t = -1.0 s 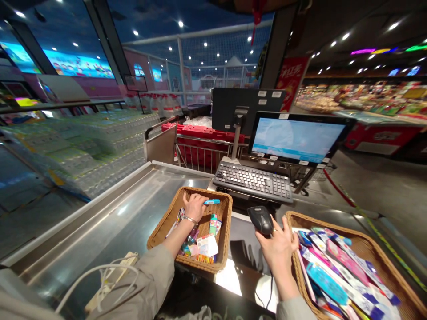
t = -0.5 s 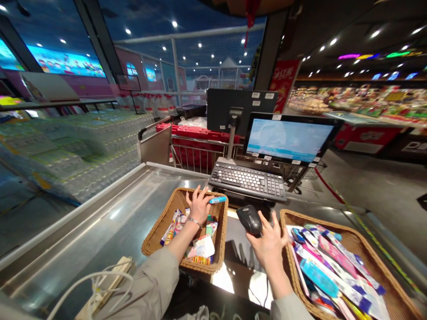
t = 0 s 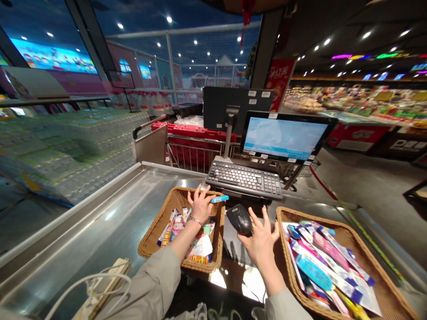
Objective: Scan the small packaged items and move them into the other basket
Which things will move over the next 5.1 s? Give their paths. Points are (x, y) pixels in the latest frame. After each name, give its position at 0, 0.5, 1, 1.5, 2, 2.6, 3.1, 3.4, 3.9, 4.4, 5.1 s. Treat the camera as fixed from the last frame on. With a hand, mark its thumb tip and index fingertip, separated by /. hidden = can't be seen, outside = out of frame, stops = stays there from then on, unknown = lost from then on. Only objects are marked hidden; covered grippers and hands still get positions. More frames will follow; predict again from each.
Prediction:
black handheld barcode scanner: (240, 220) (239, 221) (239, 221) (243, 220) (262, 222) (295, 230) (325, 240) (343, 250) (365, 264) (344, 252) (290, 221)
small bright blue packet: (220, 199) (223, 200) (225, 199) (228, 198) (240, 199) (259, 206) (276, 214) (285, 221) (296, 224) (290, 220) (290, 220)
left hand: (211, 202)/(216, 198) (213, 202)/(219, 198) (216, 202)/(221, 197) (219, 201)/(224, 196) (230, 201)/(236, 196) (250, 206)/(256, 202) (268, 213)/(274, 208) (278, 219)/(285, 215) (290, 223)/(298, 219) (286, 221)/(288, 208) (248, 210)/(249, 198)
right hand: (243, 230)/(242, 226) (243, 231)/(241, 225) (242, 233)/(240, 228) (246, 232)/(244, 227) (263, 234)/(262, 231) (293, 238)/(295, 235) (320, 245)/(327, 243) (336, 253)/(345, 252) (359, 271)/(371, 269) (339, 258)/(355, 256) (287, 229)/(289, 224)

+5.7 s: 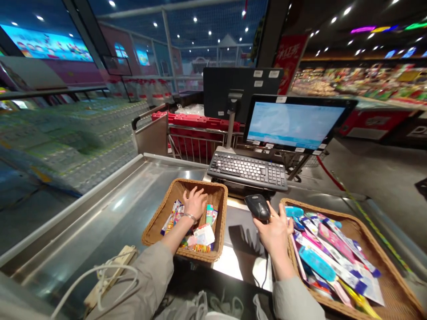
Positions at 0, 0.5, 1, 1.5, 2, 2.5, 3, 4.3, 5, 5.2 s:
black handheld barcode scanner: (258, 207) (254, 207) (258, 210) (252, 208) (248, 210) (250, 211) (250, 210) (244, 211) (245, 215) (245, 214)
long light blue toothbrush pack: hidden hidden (192, 209) (193, 196) (198, 208) (199, 210) (197, 210) (221, 194) (231, 194) (232, 194)
left hand: (204, 200)/(208, 196) (194, 203)/(194, 203) (195, 209)/(191, 205) (197, 199)/(192, 196) (197, 211)/(194, 203) (193, 213)/(194, 206) (190, 213)/(193, 206) (211, 199)/(213, 190) (221, 197)/(224, 188) (222, 196)/(225, 188)
right hand: (257, 215)/(258, 212) (252, 214)/(254, 209) (256, 216)/(258, 213) (250, 215)/(252, 210) (247, 218)/(248, 214) (249, 218)/(251, 214) (250, 218)/(251, 214) (247, 223)/(246, 217) (250, 227)/(250, 224) (251, 226)/(250, 224)

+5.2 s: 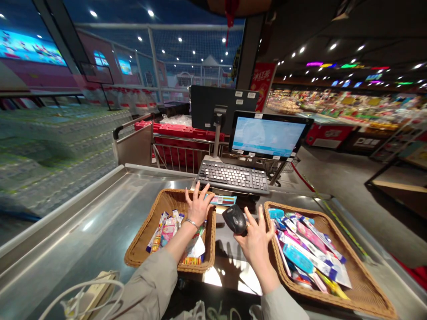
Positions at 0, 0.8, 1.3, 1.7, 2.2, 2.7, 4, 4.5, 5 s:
black handheld barcode scanner: (235, 220) (235, 218) (237, 217) (247, 217) (263, 221) (285, 232) (358, 275) (329, 251) (274, 222)
long light blue toothbrush pack: (222, 201) (223, 200) (224, 199) (230, 198) (245, 200) (266, 208) (308, 238) (312, 241) (316, 243)
left hand: (212, 204)/(215, 196) (213, 202)/(216, 194) (215, 202)/(218, 193) (221, 201)/(224, 192) (236, 203)/(238, 194) (256, 209)/(258, 201) (309, 234)/(319, 222) (292, 220)/(292, 207) (245, 208)/(242, 195)
right hand: (241, 230)/(239, 228) (242, 230)/(239, 225) (243, 229)/(241, 224) (251, 228)/(250, 220) (265, 232)/(266, 226) (284, 241)/(288, 239) (352, 282)/(359, 282) (326, 258)/(332, 254) (273, 230)/(275, 226)

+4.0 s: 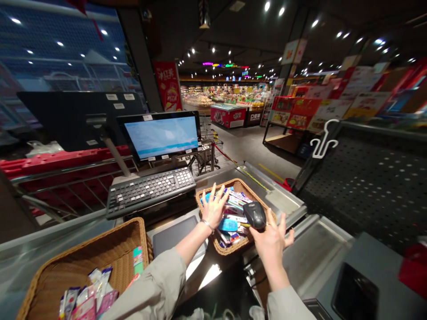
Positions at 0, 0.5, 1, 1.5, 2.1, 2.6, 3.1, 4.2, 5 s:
black handheld barcode scanner: (255, 215) (238, 210) (199, 215) (173, 229) (168, 239) (168, 238) (166, 239) (170, 234) (172, 232)
slim blue tube with green end: hidden hidden hidden hidden hidden hidden hidden (119, 283) (117, 268)
left hand: (227, 206)/(229, 193) (212, 203)/(210, 191) (170, 219)/(164, 207) (118, 260)/(113, 247) (114, 282)/(115, 267) (92, 303)/(99, 292) outside (110, 294)/(110, 293) (106, 281)/(109, 275)
right hand: (253, 223)/(257, 219) (237, 218)/(241, 211) (199, 223)/(202, 216) (175, 239)/(178, 233) (170, 248)/(173, 239) (169, 247)/(173, 236) (166, 249)/(171, 243) (172, 243)/(175, 233) (174, 240)/(177, 230)

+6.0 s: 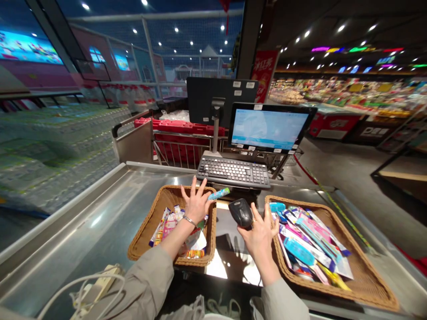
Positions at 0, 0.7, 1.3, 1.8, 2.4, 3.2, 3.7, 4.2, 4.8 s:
black handheld barcode scanner: (241, 213) (240, 215) (242, 215) (256, 215) (281, 226) (315, 240) (337, 253) (351, 260) (344, 254)
slim blue tube with green end: (220, 194) (221, 194) (222, 193) (232, 192) (249, 196) (273, 204) (287, 209) (293, 213) (297, 211)
left hand: (213, 200)/(212, 194) (214, 201)/(214, 195) (216, 200)/(215, 195) (227, 199)/(226, 193) (247, 203)/(245, 196) (272, 209)/(272, 203) (288, 213)/(286, 208) (299, 219)/(296, 213) (302, 215)/(307, 203)
right hand: (244, 222)/(244, 215) (242, 226)/(242, 224) (244, 226)/(245, 222) (257, 226)/(259, 221) (279, 234)/(283, 232) (311, 248)/(317, 246) (333, 260)/(342, 257) (347, 267)/(358, 266) (340, 262)/(351, 260)

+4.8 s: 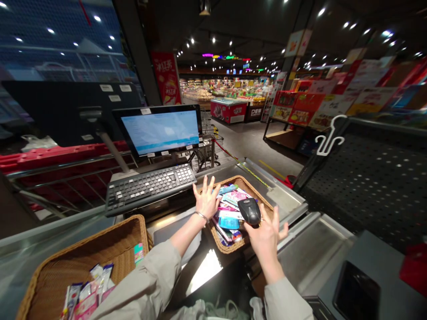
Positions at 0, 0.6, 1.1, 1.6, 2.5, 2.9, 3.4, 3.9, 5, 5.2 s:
black handheld barcode scanner: (249, 211) (213, 212) (182, 224) (168, 235) (177, 234) (175, 234) (176, 234) (174, 234) (168, 234) (165, 235)
small teal and green box: (139, 253) (139, 253) (139, 253) (139, 253) (142, 265) (134, 273) (134, 264) (130, 273) (120, 266) (115, 261)
left hand: (221, 197)/(221, 185) (183, 210)/(179, 197) (136, 241)/(132, 229) (116, 275)/(115, 259) (137, 260)/(144, 258) (126, 269)/(135, 262) (131, 270)/(131, 257) (125, 285)/(126, 267) (115, 276)/(112, 265) (110, 269)/(108, 262)
right hand: (248, 218)/(254, 212) (212, 220)/(216, 216) (182, 234)/(186, 228) (168, 245)/(173, 238) (177, 243)/(182, 236) (175, 243)/(180, 229) (178, 242)/(181, 232) (175, 242)/(179, 230) (170, 243)/(173, 235) (167, 244)/(169, 237)

